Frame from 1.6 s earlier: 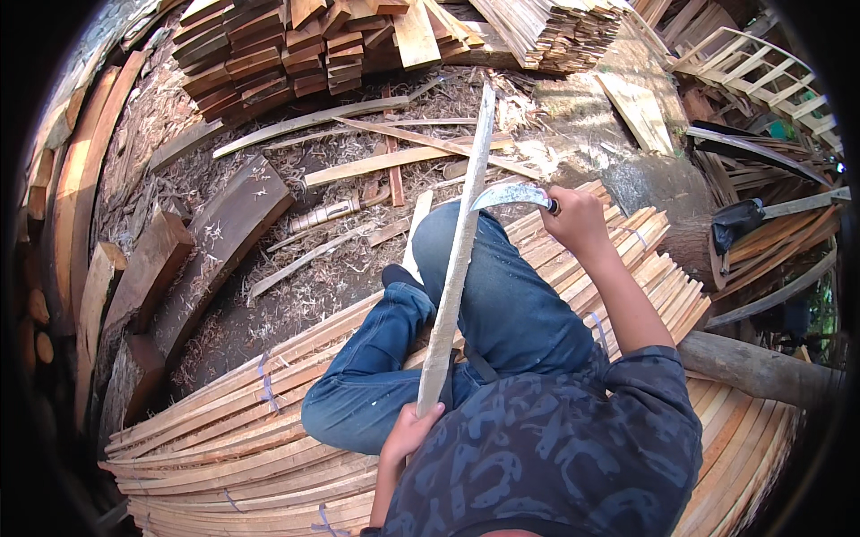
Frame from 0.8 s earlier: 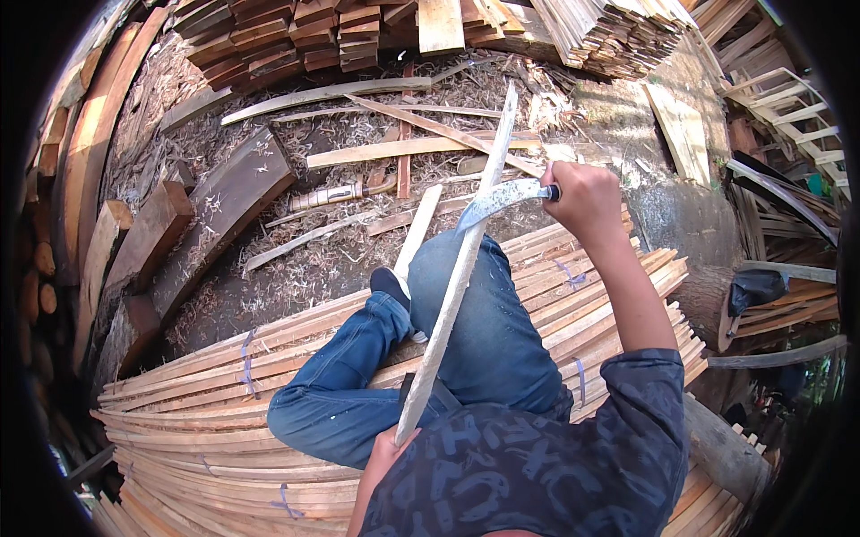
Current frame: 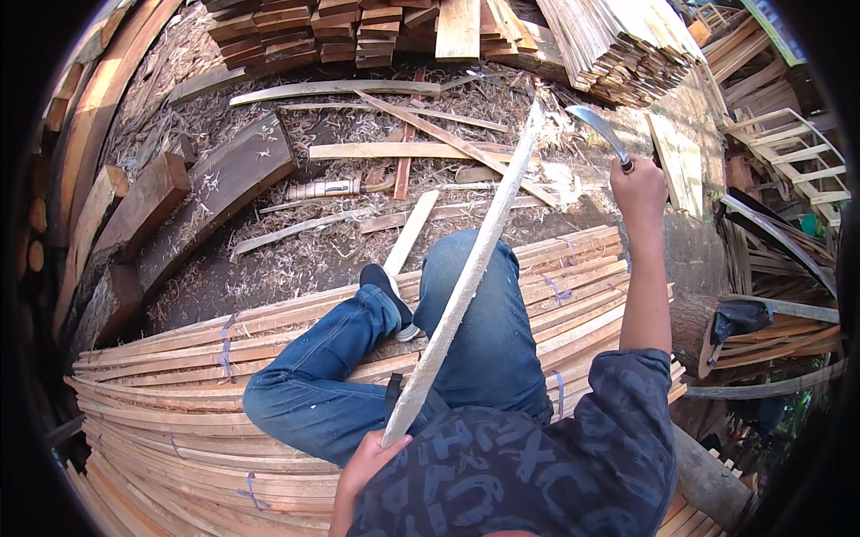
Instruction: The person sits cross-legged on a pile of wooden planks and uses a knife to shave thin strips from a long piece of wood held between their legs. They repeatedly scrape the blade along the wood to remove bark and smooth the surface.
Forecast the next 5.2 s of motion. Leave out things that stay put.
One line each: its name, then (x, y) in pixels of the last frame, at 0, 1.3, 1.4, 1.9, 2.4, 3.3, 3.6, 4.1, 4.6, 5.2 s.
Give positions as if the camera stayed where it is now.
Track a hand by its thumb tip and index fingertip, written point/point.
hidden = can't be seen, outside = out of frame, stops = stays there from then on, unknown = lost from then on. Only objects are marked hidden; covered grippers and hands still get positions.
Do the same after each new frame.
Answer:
long pale wooden stick: (478, 262) (473, 263) (464, 251) (488, 273) (513, 301) (434, 257) (394, 241) (395, 242) (388, 251) (395, 245)
curved-blade knife: (609, 137) (507, 226) (513, 182) (545, 139) (562, 267) (570, 159) (471, 157) (421, 253) (416, 226) (442, 137)
left hand: (407, 438)/(402, 447) (410, 436)/(412, 447) (409, 433)/(410, 444) (410, 438)/(406, 450) (392, 427)/(380, 428) (386, 411)/(374, 412) (378, 400)/(370, 407) (376, 409)/(370, 414) (377, 403)/(372, 409) (384, 405)/(373, 408)
right hand: (615, 160)/(619, 165) (541, 218)/(545, 221) (552, 168)/(560, 172) (573, 164)/(582, 168) (585, 271)/(593, 273) (583, 183)/(591, 188) (504, 172)/(518, 175) (455, 258)/(467, 251) (449, 232)/(463, 233) (481, 164)/(491, 166)

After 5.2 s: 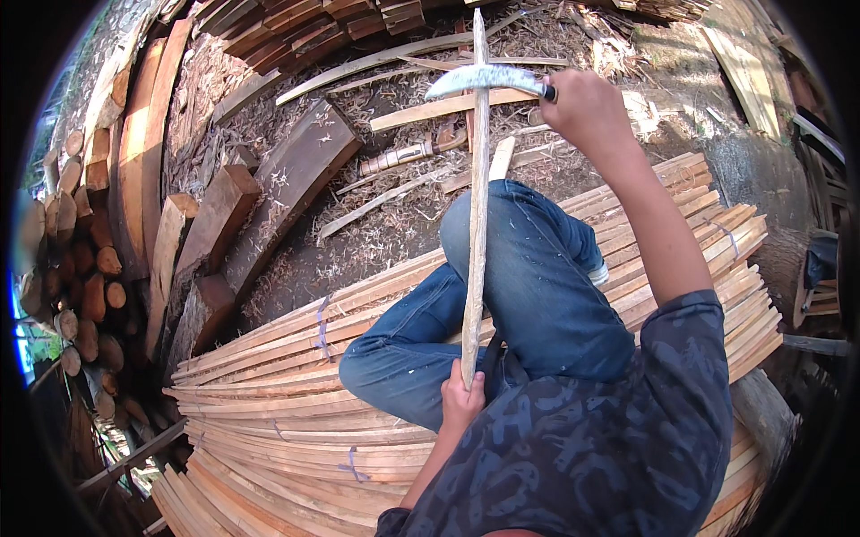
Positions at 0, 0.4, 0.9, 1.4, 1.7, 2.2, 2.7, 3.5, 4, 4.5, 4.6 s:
long pale wooden stick: (478, 199) (487, 196) (490, 205) (489, 193) (481, 189) (485, 190) (514, 195) (498, 193) (481, 196) stops
curved-blade knife: (500, 77) (503, 155) (498, 170) (507, 140) (519, 47) (588, 14) (621, 151) (586, 37) (515, 115) (531, 39) (542, 42)
left hand: (481, 369)/(471, 372) (482, 372)/(472, 370) (482, 374)/(471, 369) (481, 372)/(474, 371) (479, 368)/(471, 367) (483, 366)/(474, 362) (486, 373)/(485, 383) stops
right hand: (549, 98)/(561, 99) (546, 129)/(558, 132) (535, 147)/(550, 147) (546, 120)/(557, 121) (546, 71)/(558, 78) (589, 50)/(597, 60) (601, 167)/(603, 189) (609, 82)/(623, 90) (551, 121)/(555, 114) (560, 79)/(572, 80) (567, 74)/(579, 77)

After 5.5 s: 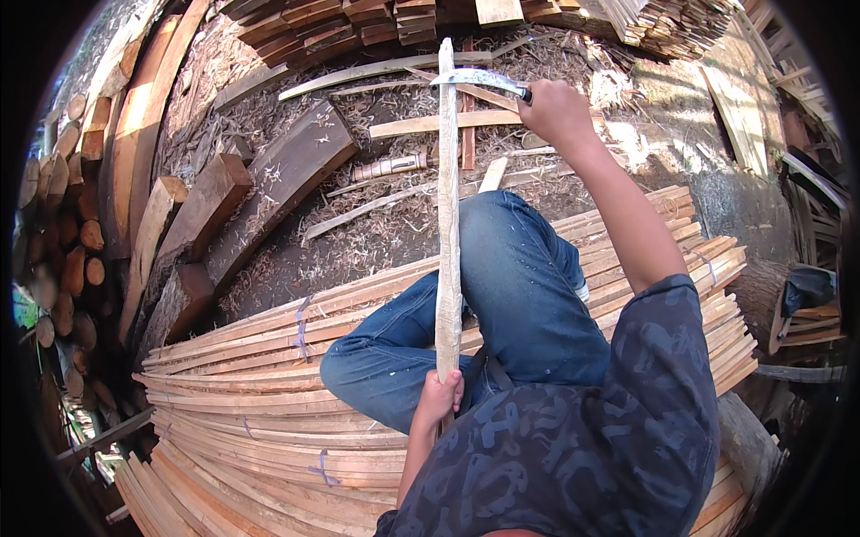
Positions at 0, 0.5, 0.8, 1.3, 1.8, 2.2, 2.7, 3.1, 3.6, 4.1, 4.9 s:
long pale wooden stick: (449, 219) (444, 217) (441, 215) (431, 224) (443, 222) (492, 215) (454, 151) (508, 142) (529, 181) (524, 192) (580, 244)
curved-blade knife: (490, 81) (466, 111) (460, 71) (438, 92) (523, 69) (555, 103) (487, 98) (538, 109) (576, 114) (576, 108) (712, 146)
left hand: (457, 368)/(456, 394) (457, 363)/(454, 392) (456, 358)/(454, 389) (452, 359)/(452, 388) (452, 365)/(451, 395) (444, 380)/(435, 380) outside outside (819, 389)/(820, 373) (745, 450)/(741, 425) (443, 394)/(440, 372)
right hand: (527, 106)/(540, 104) (504, 119)/(514, 114) (506, 91)/(515, 86) (478, 109)/(486, 105) (539, 97)/(551, 101) (500, 150)/(496, 143) (431, 161)/(432, 151) (479, 166)/(481, 159) (513, 166)/(513, 154) (515, 168)/(514, 155) (653, 148)/(643, 134)

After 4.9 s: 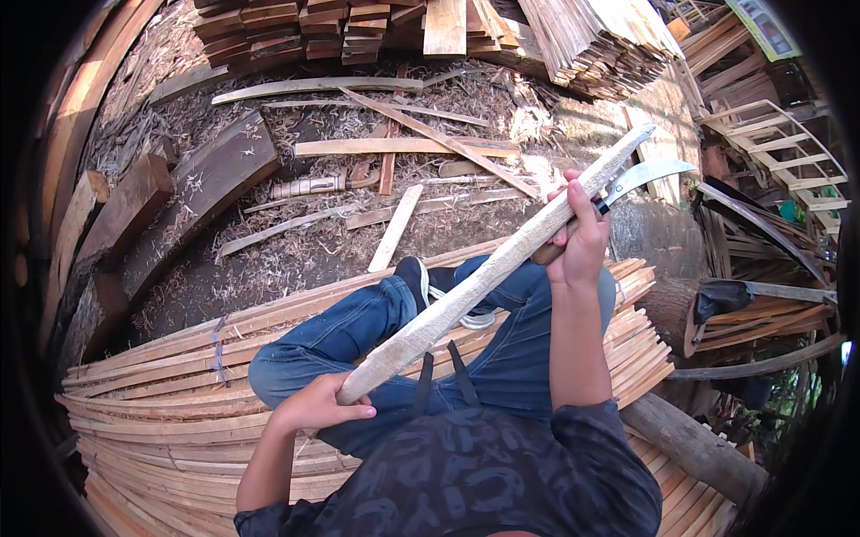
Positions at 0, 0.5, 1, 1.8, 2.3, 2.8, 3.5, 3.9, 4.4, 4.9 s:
long pale wooden stick: (500, 266) (362, 243) (437, 248) (425, 252) (434, 246) (435, 240) (438, 236) (436, 238) (435, 236) (430, 235)
curved-blade knife: (626, 181) (465, 222) (487, 236) (453, 224) (454, 213) (541, 153) (458, 191) (482, 200) (459, 193) (467, 175)
left hand: (373, 412)/(366, 392) (338, 433)/(338, 439) (380, 413)/(375, 418) (390, 414)/(389, 430) (395, 403)/(394, 422) (393, 389)/(392, 410) (390, 401)/(389, 420) (383, 404)/(384, 423) (390, 398)/(389, 420) (388, 393)/(388, 417)
right hand: (572, 183)/(563, 170) (461, 253)/(468, 264) (510, 258)/(517, 255) (472, 241)/(492, 239) (477, 230)/(496, 230) (552, 169)/(553, 183) (496, 185)/(517, 187) (506, 198)/(532, 200) (475, 209)/(505, 203) (486, 196)/(516, 194)

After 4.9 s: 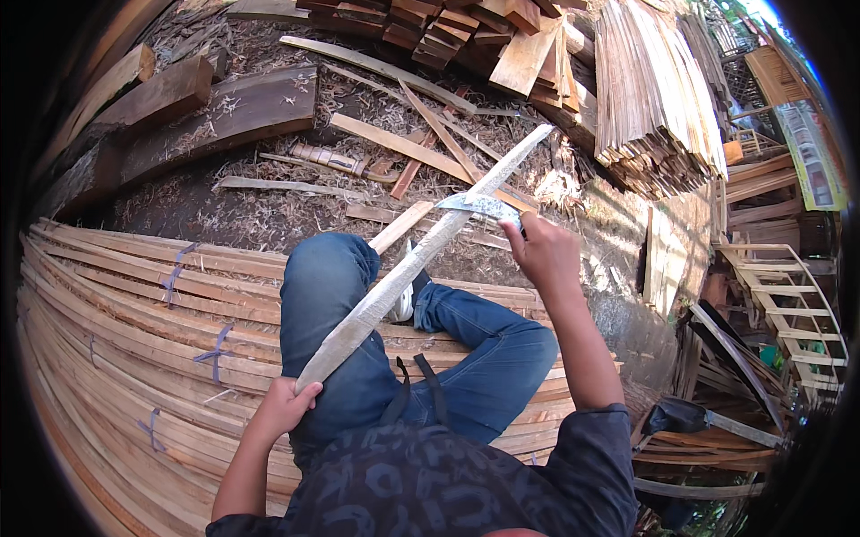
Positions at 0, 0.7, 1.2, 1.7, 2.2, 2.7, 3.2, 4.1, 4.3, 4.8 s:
long pale wooden stick: (427, 250) (430, 252) (427, 257) (439, 260) (434, 310) (448, 284) (451, 282) (459, 281) stops
curved-blade knife: (489, 207) (540, 200) (481, 219) (550, 255) (571, 276) (522, 258) (570, 220) (591, 218) (572, 235) (631, 193)
left hand: (321, 384)/(311, 407) (321, 384)/(311, 407) (321, 385)/(309, 407) (318, 388)/(307, 407) (310, 421)/(287, 424) (320, 403)/(298, 403) (326, 402)/(302, 401) stops
right hand: (498, 234)/(527, 245) (541, 218)/(549, 235) (511, 216)/(531, 229) (548, 271)/(534, 297) (565, 290)/(545, 307) (521, 277)/(552, 293) (565, 246)/(579, 268) (588, 232)/(592, 257) (570, 249)/(580, 269) (626, 217)/(621, 242)

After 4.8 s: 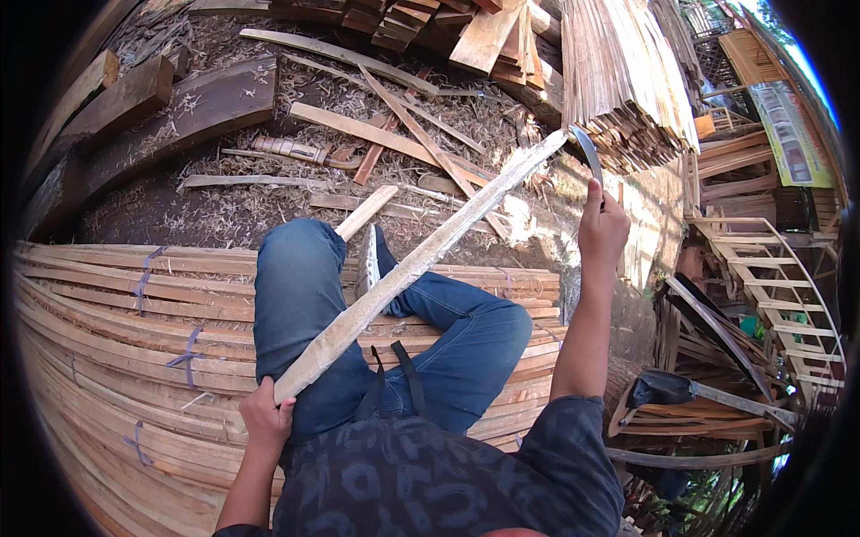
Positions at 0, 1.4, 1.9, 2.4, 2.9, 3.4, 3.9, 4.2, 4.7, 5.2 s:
long pale wooden stick: (422, 258) (410, 251) (418, 260) (414, 280) (408, 266) (402, 270) (402, 276) (412, 269) (403, 288) (348, 294)
curved-blade knife: (593, 158) (502, 184) (550, 181) (481, 259) (497, 217) (457, 241) (555, 173) (542, 216) (549, 263) (443, 283)
left hand: (297, 399)/(273, 397) (301, 394)/(272, 398) (303, 396)/(273, 396) (297, 399)/(265, 398) (301, 393)/(270, 396) (306, 392)/(276, 396) (305, 393)/(273, 396) (305, 390)/(275, 391) (284, 402)/(270, 400) (277, 432)/(266, 437)
right hand: (588, 183)/(586, 210) (506, 206)/(534, 227) (550, 194)/(553, 219) (486, 276)/(495, 302) (497, 238)/(526, 255) (469, 251)/(498, 264) (543, 201)/(557, 225) (542, 234)/(539, 263) (542, 265)/(516, 280) (449, 300)/(455, 308)

